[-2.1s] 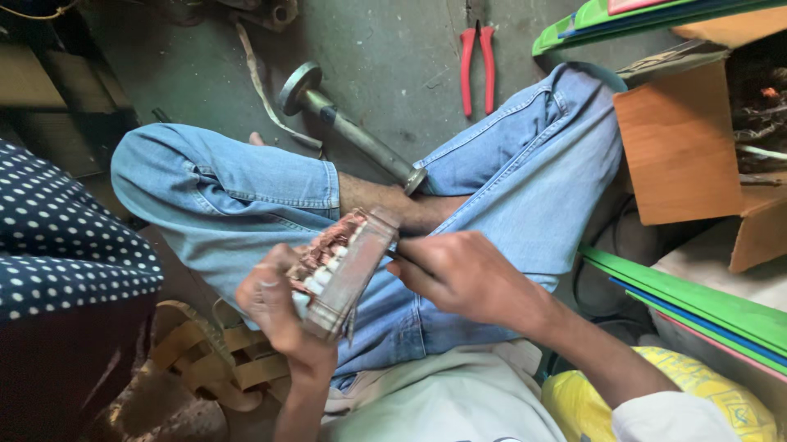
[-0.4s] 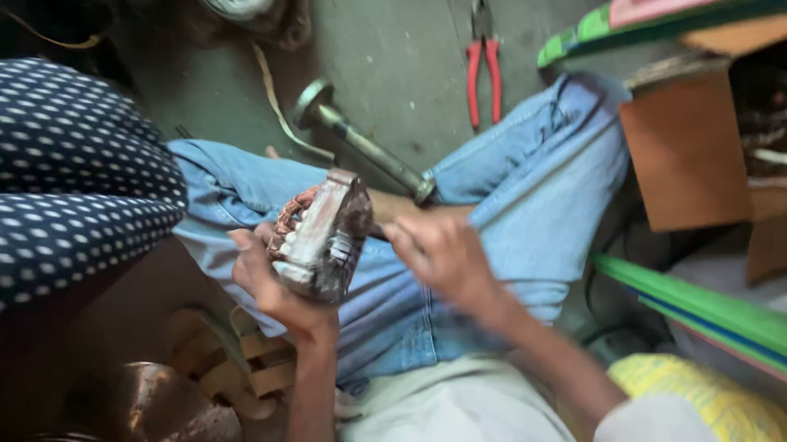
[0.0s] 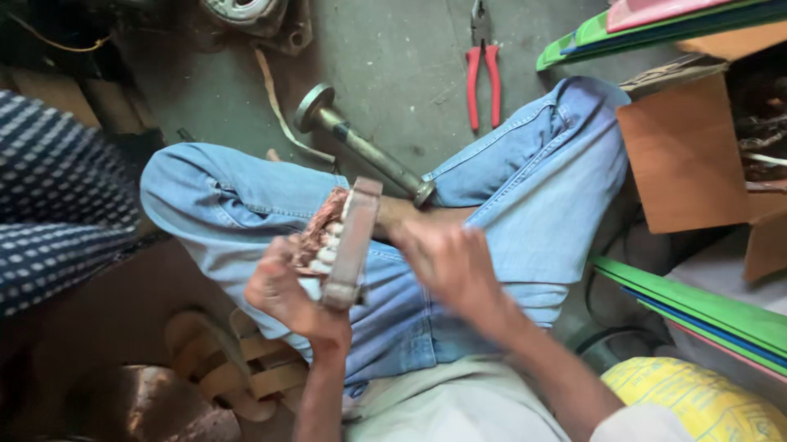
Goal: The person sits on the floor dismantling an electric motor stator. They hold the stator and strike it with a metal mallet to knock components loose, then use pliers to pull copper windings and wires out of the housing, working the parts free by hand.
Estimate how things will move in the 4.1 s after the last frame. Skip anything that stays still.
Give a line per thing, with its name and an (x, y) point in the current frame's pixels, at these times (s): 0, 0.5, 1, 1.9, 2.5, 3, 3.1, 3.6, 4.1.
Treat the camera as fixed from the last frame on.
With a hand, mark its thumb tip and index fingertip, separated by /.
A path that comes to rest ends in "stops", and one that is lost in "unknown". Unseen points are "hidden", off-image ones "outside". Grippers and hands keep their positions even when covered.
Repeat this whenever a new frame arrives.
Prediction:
motor stator with copper windings: (338, 243) (328, 232) (351, 238) (272, 249) (259, 267) (297, 270) (309, 278) (296, 289) (223, 322)
red-handled pliers: (483, 65) (483, 65) (483, 65) (460, 81) (369, 309) (393, 258) (389, 263) (372, 269) (311, 287)
left hand: (277, 257)/(296, 247) (244, 242)/(303, 262) (284, 269)/(315, 250) (206, 305)/(242, 282) (187, 377)/(255, 292) (203, 390)/(265, 281) (233, 390)/(278, 284) (248, 404)/(259, 303) (158, 394)/(200, 339)
right hand: (396, 235)/(402, 231) (396, 229)/(402, 223) (432, 173)/(423, 181) (459, 109)/(450, 105) (415, 372)/(400, 360) (436, 295)/(401, 265) (431, 294)/(399, 269) (412, 297)/(403, 278) (347, 322)/(343, 307)

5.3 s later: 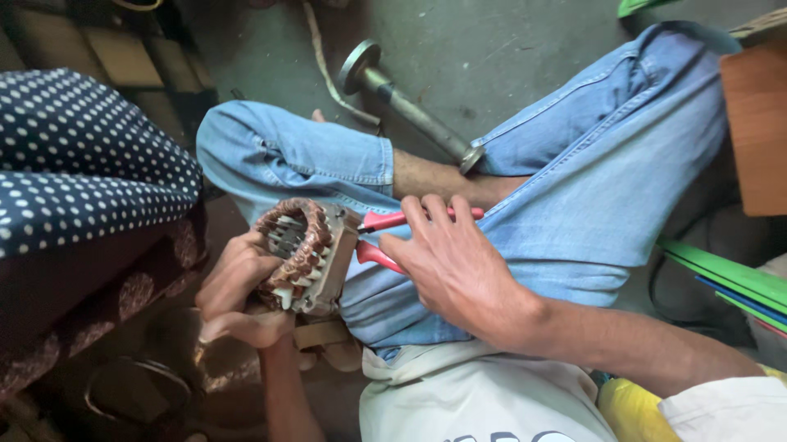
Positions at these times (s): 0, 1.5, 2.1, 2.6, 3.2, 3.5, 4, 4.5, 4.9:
motor stator with copper windings: (307, 255) (393, 222) (369, 223) (413, 213) (402, 251) (413, 238) (350, 204) (320, 219) (304, 217)
red-handled pliers: (379, 238) (449, 220) (453, 227) (470, 223) (480, 225) (480, 232) (470, 233) (453, 234) (436, 244)
left hand: (202, 340)/(283, 259) (374, 261)/(370, 228) (286, 248)/(340, 217) (463, 264)/(401, 246) (453, 338)/(395, 270) (459, 331)/(397, 257) (316, 256)/(333, 223) (346, 295)/(317, 263) (305, 291)/(300, 247)
right hand: (430, 264)/(411, 246) (495, 254)/(471, 223) (490, 257)/(480, 210) (494, 254)/(474, 201) (501, 246)/(487, 201) (501, 261)/(488, 199) (485, 269)/(486, 201) (437, 279)/(440, 269) (418, 274)/(432, 240)

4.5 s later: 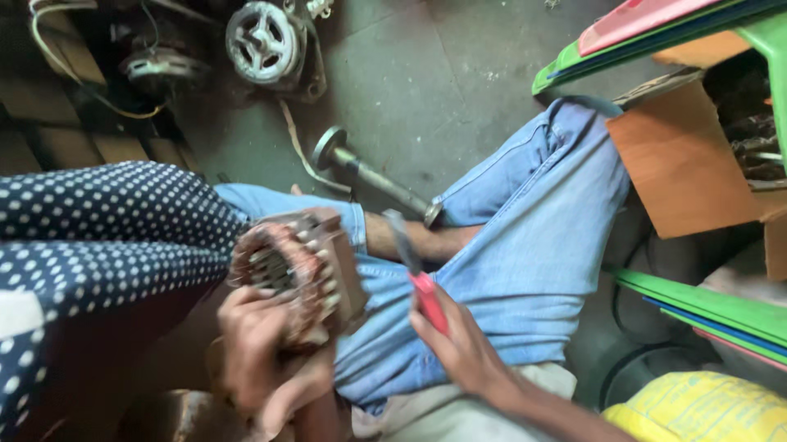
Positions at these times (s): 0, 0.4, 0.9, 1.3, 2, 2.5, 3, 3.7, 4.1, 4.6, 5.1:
motor stator with copper windings: (299, 279) (286, 280) (274, 283) (306, 282) (322, 272) (323, 264) (330, 263) (343, 259) (343, 253) (346, 262) (349, 288)
red-handled pliers: (421, 282) (406, 293) (462, 312) (404, 350) (432, 313) (412, 351) (630, 300) (466, 318) (420, 370) (455, 355) (442, 357)
left hand: (326, 344)/(299, 317) (289, 347)/(283, 308) (156, 362)/(229, 285) (210, 273)/(277, 242) (209, 284)/(304, 213) (224, 270)/(298, 209) (224, 271)/(308, 213) (232, 272)/(305, 206) (233, 256)/(317, 219) (227, 270)/(315, 212) (219, 290)/(311, 241)
right hand: (411, 325)/(413, 316) (393, 322)/(402, 290) (430, 330)/(424, 307) (425, 367)/(419, 336) (432, 372)/(432, 327) (418, 389)/(419, 326) (525, 323)/(541, 301) (457, 371)/(459, 305) (444, 366)/(433, 339) (471, 413)/(442, 356) (486, 424)/(421, 356)

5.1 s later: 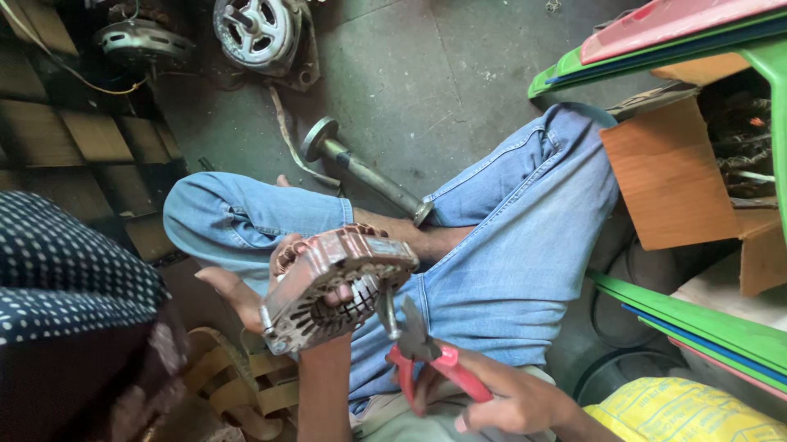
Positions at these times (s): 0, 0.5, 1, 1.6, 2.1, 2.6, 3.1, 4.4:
motor stator with copper windings: (337, 289) (338, 292) (347, 290) (346, 293) (331, 288) (350, 265) (279, 279) (315, 244)
red-handled pliers: (427, 360) (433, 366) (445, 369) (448, 365) (427, 357) (448, 332) (439, 324) (659, 276)
left hand: (201, 286)/(300, 241) (188, 301)/(300, 276) (209, 276)/(307, 263) (210, 290)/(290, 230) (229, 292)/(313, 270) (202, 305)/(298, 260) (147, 379)/(236, 302) (209, 251)/(293, 213)
right hand: (468, 428)/(406, 358) (465, 411)/(414, 402) (483, 396)/(436, 395) (485, 418)/(430, 397) (495, 440)/(421, 412) (513, 425)/(445, 382) (463, 400)/(421, 329) (557, 310)/(600, 264)

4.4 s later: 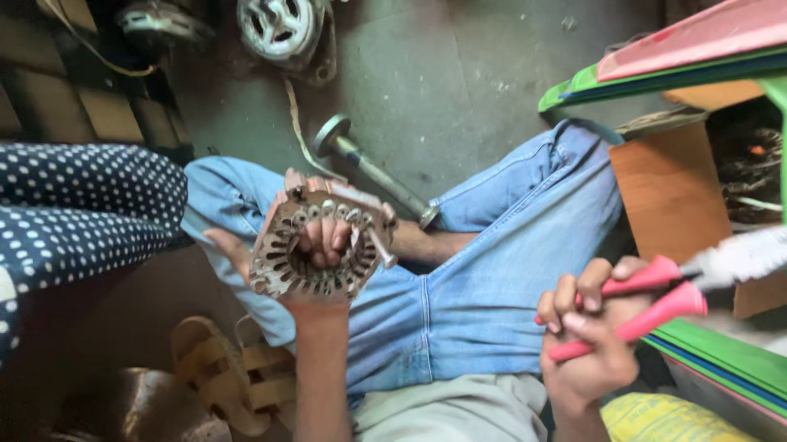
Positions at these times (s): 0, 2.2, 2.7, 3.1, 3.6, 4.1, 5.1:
motor stator with copper windings: (322, 239) hidden (368, 171) (367, 177) (368, 182) (366, 176) (350, 174)
red-handled pliers: (664, 292) hidden (440, 194) (474, 221) (485, 239) (418, 224) (460, 214)
left hand: (214, 239)/(303, 206) outside (305, 133)/(339, 113) (322, 163)/(360, 137) (317, 165)/(347, 174) (310, 162)/(353, 142) (288, 164)/(338, 134)

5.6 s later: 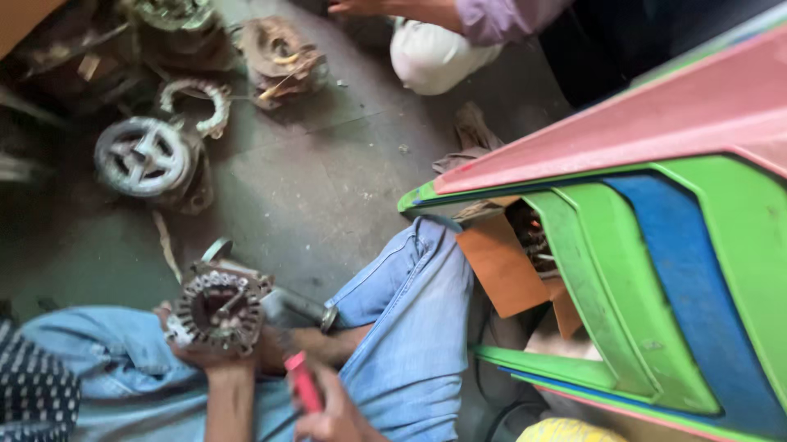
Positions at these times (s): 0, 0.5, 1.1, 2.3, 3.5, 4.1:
motor stator with copper windings: (219, 312) (256, 298) (268, 292) (230, 315) (311, 297) (282, 307)
red-handled pliers: (296, 366) (382, 324) (410, 325) (334, 379) (370, 299) (427, 287)
left hand: (165, 308)/(223, 279) (170, 299)/(226, 298) (180, 294)/(231, 261) (142, 314)/(213, 313) (287, 340)/(216, 290) outside/(210, 284)
right hand: (303, 424)/(305, 388) (357, 349)/(357, 330) (371, 353)/(375, 349) (365, 433)/(326, 398) (406, 312)/(396, 298) (436, 305)/(441, 275)

